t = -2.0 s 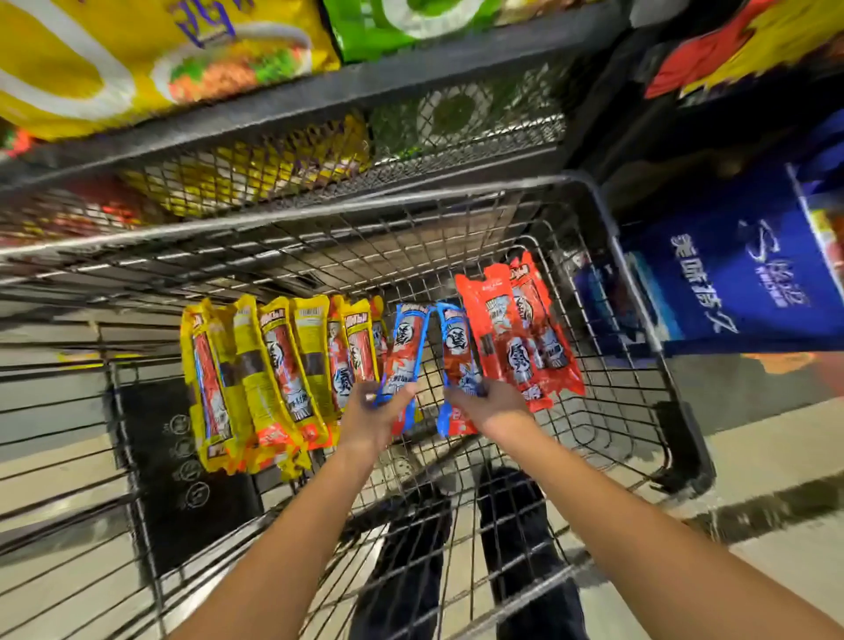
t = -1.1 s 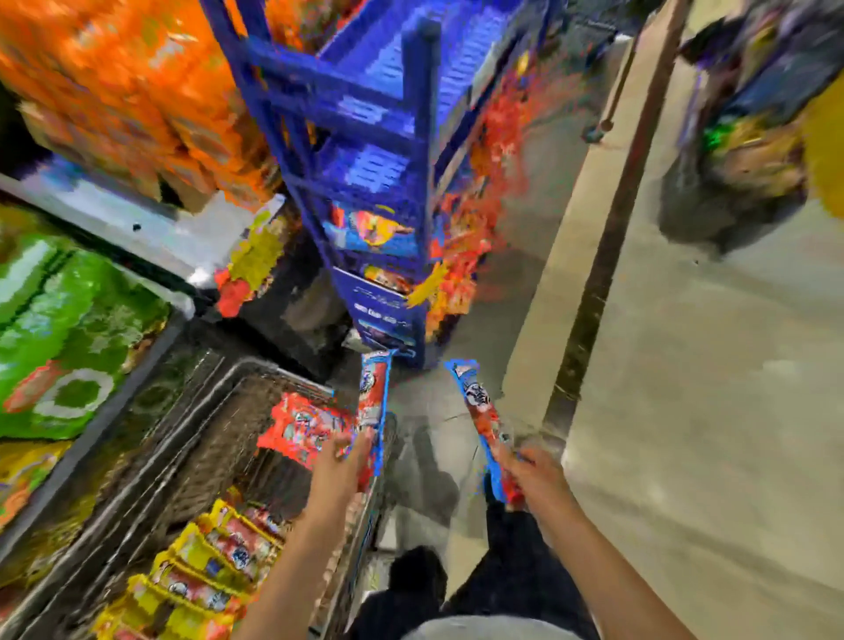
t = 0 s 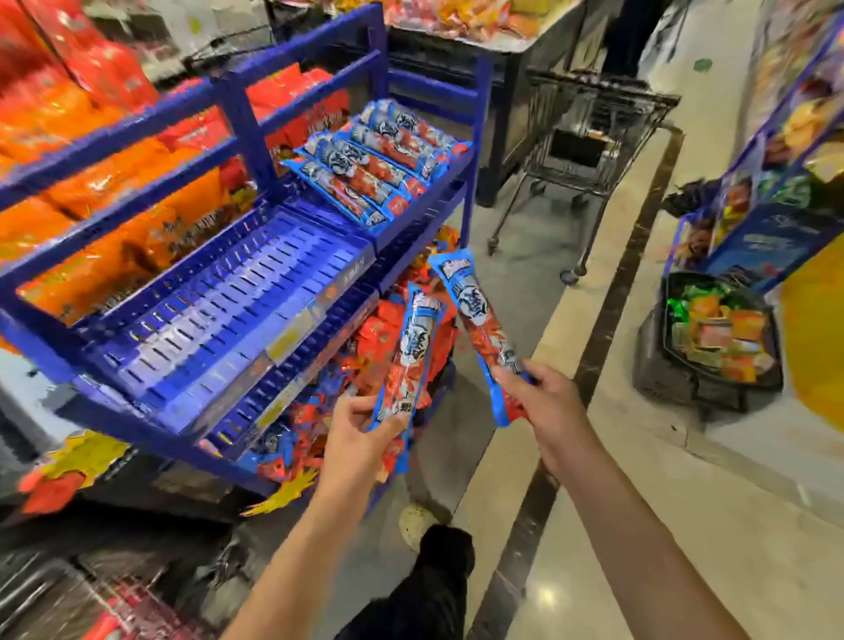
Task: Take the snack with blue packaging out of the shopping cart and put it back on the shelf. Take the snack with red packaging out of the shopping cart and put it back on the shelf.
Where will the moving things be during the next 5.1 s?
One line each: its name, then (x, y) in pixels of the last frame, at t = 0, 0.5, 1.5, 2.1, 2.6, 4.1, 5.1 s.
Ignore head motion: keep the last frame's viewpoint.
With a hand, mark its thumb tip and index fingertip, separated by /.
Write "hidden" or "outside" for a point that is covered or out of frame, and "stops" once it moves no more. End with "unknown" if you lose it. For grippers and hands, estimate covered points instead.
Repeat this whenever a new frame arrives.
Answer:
blue snack pack: (410, 369) (324, 244) (292, 234) (294, 223) stops
blue snack pack: (480, 333) (354, 201) (324, 203) (331, 199) stops
left hand: (405, 416)/(382, 412) (324, 240)/(312, 236) (318, 212)/(272, 224) (304, 238)/(290, 243) (312, 529)/(315, 524) outside outside
right hand: (493, 373)/(493, 372) (382, 226)/(394, 220) (331, 202)/(340, 186) (314, 188)/(310, 191) (304, 421)/(302, 423) outside outside

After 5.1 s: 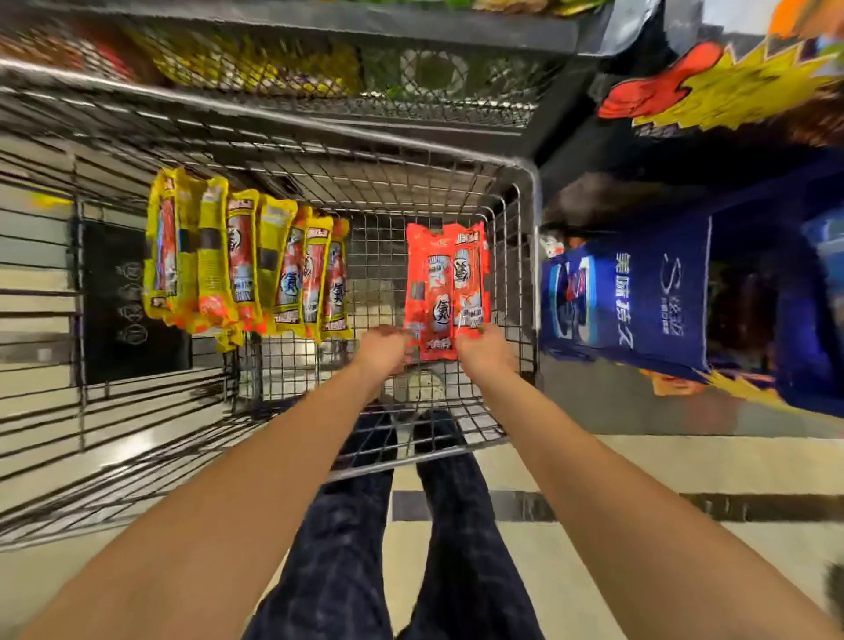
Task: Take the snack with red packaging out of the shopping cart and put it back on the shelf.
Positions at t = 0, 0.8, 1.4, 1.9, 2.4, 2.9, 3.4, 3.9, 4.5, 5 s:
red snack pack: (434, 293) (424, 297) (400, 329) (567, 445) outside outside outside outside outside outside
red snack pack: (467, 284) (452, 292) (491, 414) outside outside outside outside outside outside outside
left hand: (416, 335)/(413, 340) (418, 310)/(420, 325) (392, 354)/(387, 372) (576, 499)/(560, 507) outside outside unknown
right hand: (465, 337)/(469, 331) (435, 324)/(445, 331) (502, 417)/(473, 440) outside outside outside unknown

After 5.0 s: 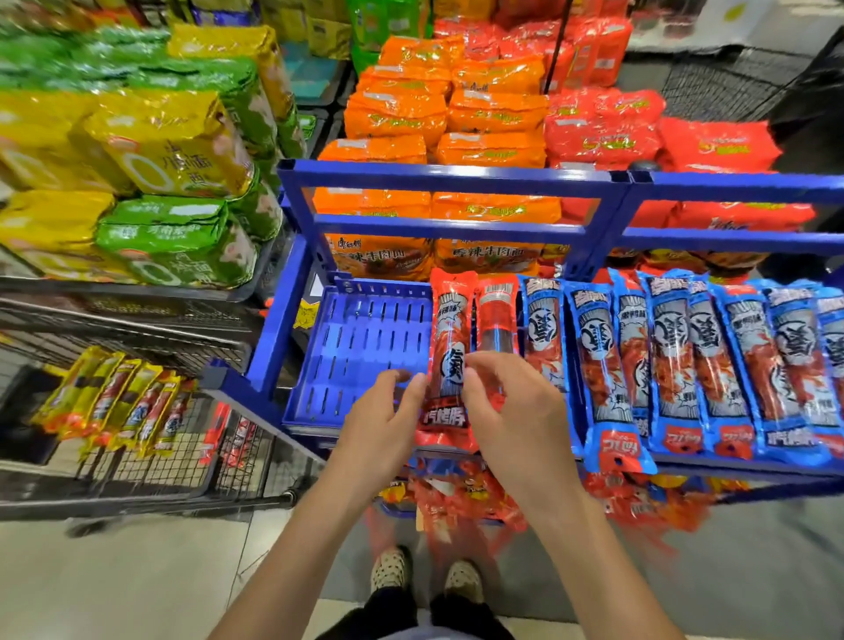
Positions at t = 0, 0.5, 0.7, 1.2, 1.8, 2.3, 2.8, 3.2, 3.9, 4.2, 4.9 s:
red snack pack: (214, 433) (214, 433) (214, 433) (214, 433) (214, 433) (214, 433) (213, 426) (186, 424) (64, 406) (97, 441) outside
red snack pack: (240, 439) (240, 439) (240, 439) (240, 439) (240, 439) (240, 439) (245, 424) (231, 438) (102, 459) (104, 556) outside
left hand: (422, 371)/(419, 371) (171, 538)/(187, 538) outside/(113, 638) outside (3, 539)/(10, 545) (114, 443)/(115, 448) (211, 446)/(198, 444) (181, 431)/(182, 432) (47, 418)/(57, 431) (78, 451)/(84, 466) outside
right hand: (468, 371)/(465, 358) (204, 537)/(209, 525) (104, 612)/(122, 601) (121, 634)/(134, 636) (117, 502)/(114, 514) (149, 460)/(167, 458) (222, 447)/(225, 452) (205, 452)/(217, 458) (70, 472)/(73, 485) (66, 571)/(80, 578) outside

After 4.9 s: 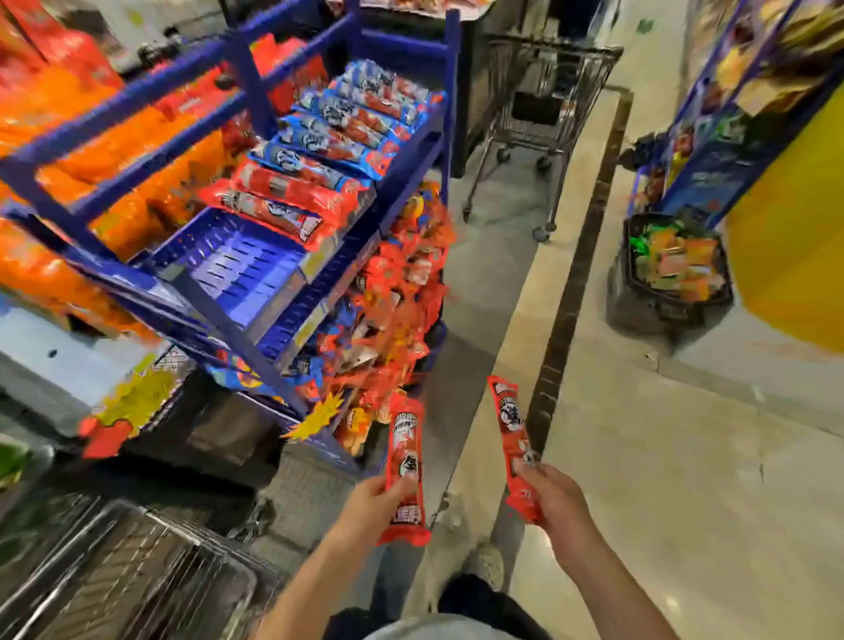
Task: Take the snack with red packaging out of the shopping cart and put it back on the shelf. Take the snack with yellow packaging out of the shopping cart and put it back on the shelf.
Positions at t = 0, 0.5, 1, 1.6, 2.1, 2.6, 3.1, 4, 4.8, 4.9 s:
red snack pack: (405, 468) (305, 313) (231, 265) (217, 293) (209, 286) (195, 270) stops
red snack pack: (516, 446) (384, 254) (269, 218) (237, 241) stops
left hand: (420, 480)/(413, 492) (333, 305)/(324, 312) (244, 237)/(235, 244) (220, 262)/(181, 280) (232, 252)/(204, 265) (317, 369)/(320, 359) outside outside outside outside
right hand: (514, 467)/(512, 472) (402, 279)/(405, 269) (287, 215)/(304, 215) (246, 234)/(262, 224) (251, 225)/(255, 218) (314, 317)/(338, 315) (384, 601)/(380, 588) outside outside outside

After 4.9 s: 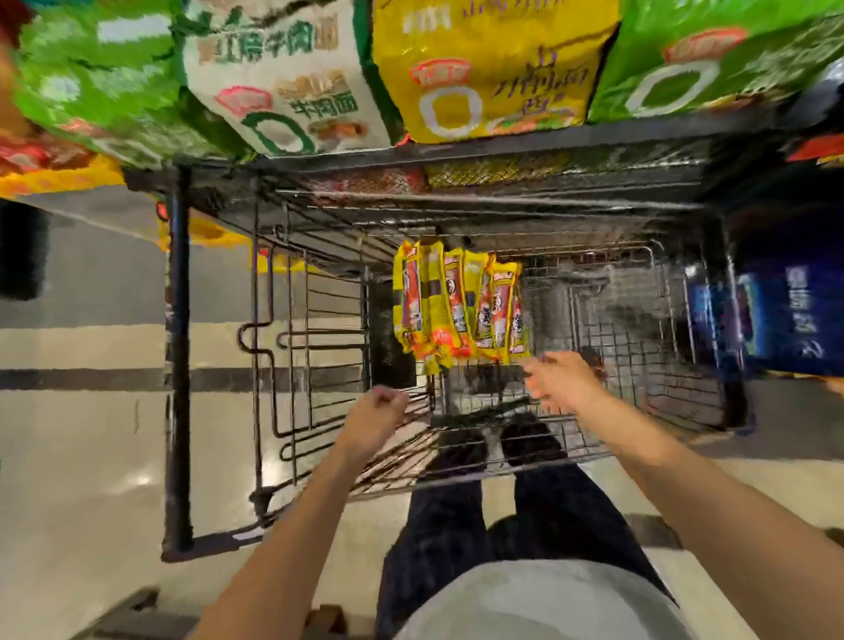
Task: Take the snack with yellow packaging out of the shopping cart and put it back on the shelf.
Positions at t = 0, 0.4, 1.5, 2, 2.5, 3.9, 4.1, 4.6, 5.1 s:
yellow snack pack: (410, 293) (412, 290) (420, 312) (550, 379) outside outside outside outside outside
yellow snack pack: (473, 300) (471, 294) (518, 371) (813, 594) outside hidden hidden hidden hidden
left hand: (404, 394)/(405, 402) (430, 331)/(427, 327) (419, 332)/(415, 350) (578, 429)/(535, 414) outside outside outside outside outside
right hand: (519, 364)/(529, 368) (460, 312)/(474, 313) (521, 385)/(512, 383) (788, 579)/(745, 561) outside unknown

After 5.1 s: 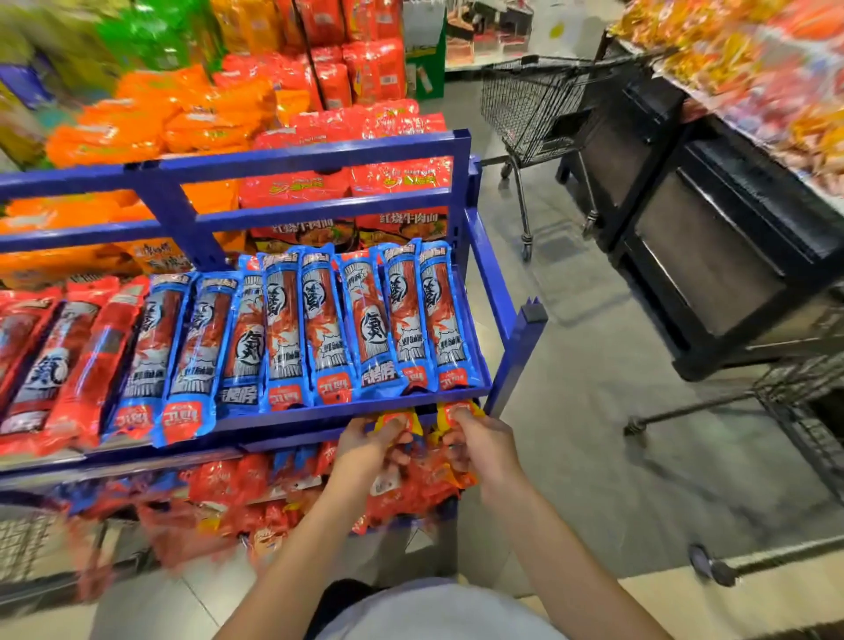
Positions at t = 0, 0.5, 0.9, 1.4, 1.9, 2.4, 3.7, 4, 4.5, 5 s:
left hand: (404, 417)/(390, 421) (396, 410)/(388, 415) (347, 434)/(355, 438) outside outside outside outside outside outside outside
right hand: (450, 411)/(450, 424) (445, 400)/(442, 419) (396, 432)/(398, 457) (184, 569)/(191, 579) outside outside outside outside outside outside

